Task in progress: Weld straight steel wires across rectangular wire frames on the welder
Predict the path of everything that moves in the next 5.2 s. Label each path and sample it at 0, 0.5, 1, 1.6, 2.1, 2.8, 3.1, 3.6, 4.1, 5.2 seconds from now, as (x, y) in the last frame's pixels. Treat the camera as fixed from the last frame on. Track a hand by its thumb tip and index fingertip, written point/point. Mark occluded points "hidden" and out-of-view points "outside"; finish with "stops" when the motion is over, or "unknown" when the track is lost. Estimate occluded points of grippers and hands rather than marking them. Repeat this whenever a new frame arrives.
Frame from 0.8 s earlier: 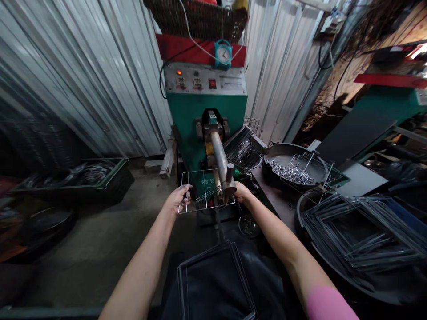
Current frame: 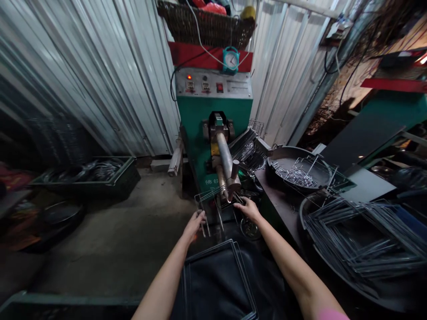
rectangular wire frame: hidden (223, 298) (222, 298) (225, 283) (242, 256) (252, 258) (255, 256) (257, 245) (259, 236) (240, 190)
bunch of straight steel wires: (240, 199) (263, 229) (271, 256) (220, 305) (209, 313) outside (215, 318) (218, 300) (222, 285) (261, 190)
left hand: (204, 211)/(204, 213) (201, 265)/(203, 258) (189, 270)/(193, 266) (197, 242)/(200, 245) (208, 223)/(211, 227) unknown
right hand: (236, 206)/(238, 201) (261, 232)/(260, 230) (265, 253)/(263, 250) (240, 318)/(229, 289) (232, 314)/(219, 283) (239, 316)/(225, 285) (238, 310)/(226, 280) (240, 294)/(227, 267) (241, 280)/(228, 255) (263, 197)/(263, 198)

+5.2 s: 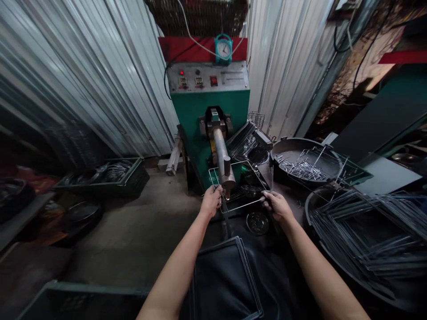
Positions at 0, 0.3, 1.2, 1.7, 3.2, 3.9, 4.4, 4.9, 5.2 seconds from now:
rectangular wire frame: (239, 186) (238, 181) (233, 205) (223, 224) (235, 239) (227, 205) (220, 183) (226, 199) (219, 231)
bunch of straight steel wires: (262, 185) (257, 176) (278, 226) (255, 232) (222, 251) (239, 218) (236, 193) (275, 228) (273, 230)
left hand: (223, 185)/(221, 190) (223, 177)/(219, 183) (214, 204)/(214, 203) (204, 222)/(204, 221) (212, 235)/(213, 234) (209, 203)/(208, 203) (207, 179)/(204, 182) (208, 195)/(206, 196) (198, 228)/(199, 227)
right hand: (263, 192)/(263, 194) (259, 185)/(260, 186) (276, 226)/(274, 221) (256, 244)/(254, 230) (240, 281)/(228, 252) (249, 225)/(247, 226) (238, 193)/(238, 194) (269, 223)/(269, 224) (269, 229)/(268, 224)

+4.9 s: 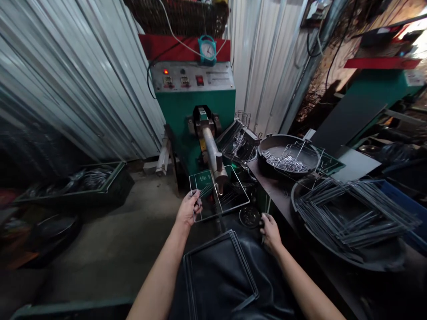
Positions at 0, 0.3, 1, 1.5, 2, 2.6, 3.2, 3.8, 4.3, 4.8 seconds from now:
rectangular wire frame: (219, 193) (215, 223) (204, 242) (204, 245) (207, 239) (208, 236) (207, 212) (200, 187) (201, 183) (214, 203)
bunch of straight steel wires: (266, 216) (264, 218) (240, 211) (223, 226) (225, 222) (227, 219) hidden hidden hidden (234, 190)
left hand: (201, 191)/(199, 192) (195, 223)/(194, 222) (181, 242)/(182, 240) (181, 244)/(182, 242) (186, 239)/(186, 237) (189, 235)/(189, 234) (189, 209)/(188, 209) (184, 184)/(183, 185) (184, 181)/(183, 183) (199, 208)/(198, 207)
right hand: (260, 212)/(260, 213) (261, 217)/(259, 213) (243, 253)/(237, 233) (234, 277)/(223, 250) (236, 270)/(227, 248) (239, 263)/(229, 242) (239, 208)/(239, 196) (215, 182)/(218, 184) (215, 177)/(218, 180) (235, 197)/(234, 194)

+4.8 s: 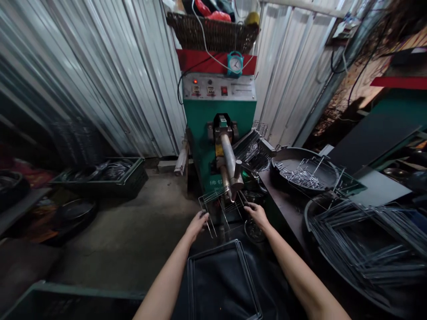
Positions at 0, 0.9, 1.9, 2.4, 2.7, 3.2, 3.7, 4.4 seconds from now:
rectangular wire frame: hidden (227, 301) (230, 272) (251, 257) (254, 254) (260, 245) (260, 237) (259, 236)
bunch of straight steel wires: (244, 201) (274, 251) outside outside (218, 313) (224, 291) (224, 278) (226, 275)
left hand: (208, 214)/(206, 213) (200, 270)/(200, 257) (200, 239)/(201, 244) (220, 226)/(224, 226) (232, 242)/(226, 239) (237, 228)/(233, 226) (239, 220)/(233, 220) (239, 232)/(239, 237)
right hand: (245, 208)/(244, 205) (272, 256)/(268, 249) outside/(231, 303) (238, 314)/(224, 281) (238, 309)/(225, 277) (241, 289)/(230, 261) (240, 280)/(230, 253) (240, 282)/(230, 259)

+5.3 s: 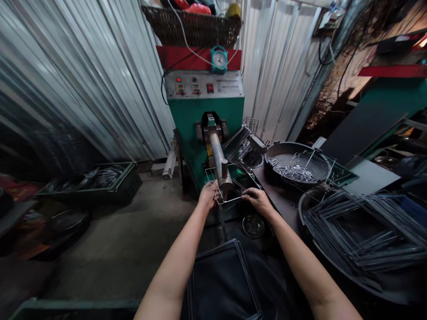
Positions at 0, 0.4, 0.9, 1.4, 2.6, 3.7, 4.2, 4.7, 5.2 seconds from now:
rectangular wire frame: (233, 182) (232, 184) (230, 209) (216, 231) (228, 244) (228, 237) (224, 236) (221, 224) (214, 227)
bunch of straight steel wires: (240, 188) (247, 183) (273, 231) (261, 223) (220, 250) (221, 249) (251, 219) (268, 216) (247, 208)
left hand: (220, 180)/(216, 185) (220, 179)/(216, 184) (213, 208)/(211, 210) (199, 233)/(198, 231) (207, 240)/(206, 239) (209, 235)/(208, 234) (206, 230)/(204, 231) (203, 221)/(201, 223) (196, 223)/(194, 224)
right hand: (243, 196)/(242, 196) (250, 194)/(251, 191) (270, 229)/(267, 224) (261, 236)/(262, 228) (239, 281)/(226, 253) (239, 283)/(227, 249) (251, 229)/(248, 232) (265, 227)/(260, 222) (249, 249)/(243, 230)

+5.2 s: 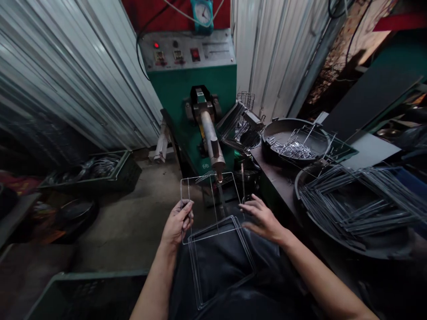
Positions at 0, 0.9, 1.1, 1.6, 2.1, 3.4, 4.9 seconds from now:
rectangular wire frame: (211, 206) (210, 221) (209, 223) (208, 224) (209, 224) (206, 179) (212, 168)
bunch of straight steel wires: (243, 187) (227, 204) (228, 206) (228, 205) (228, 205) hidden hidden
left hand: (193, 203)/(192, 205) (189, 217)/(189, 217) (188, 220)/(189, 220) (189, 221)/(189, 221) (188, 222)/(188, 223) (189, 175)/(188, 178) (197, 165)/(194, 168)
right hand: (245, 223)/(240, 206) (241, 246)/(227, 225) (241, 249)/(228, 227) (242, 248)/(229, 228) (242, 248)/(228, 228) (221, 173)/(224, 176) (225, 162)/(229, 165)

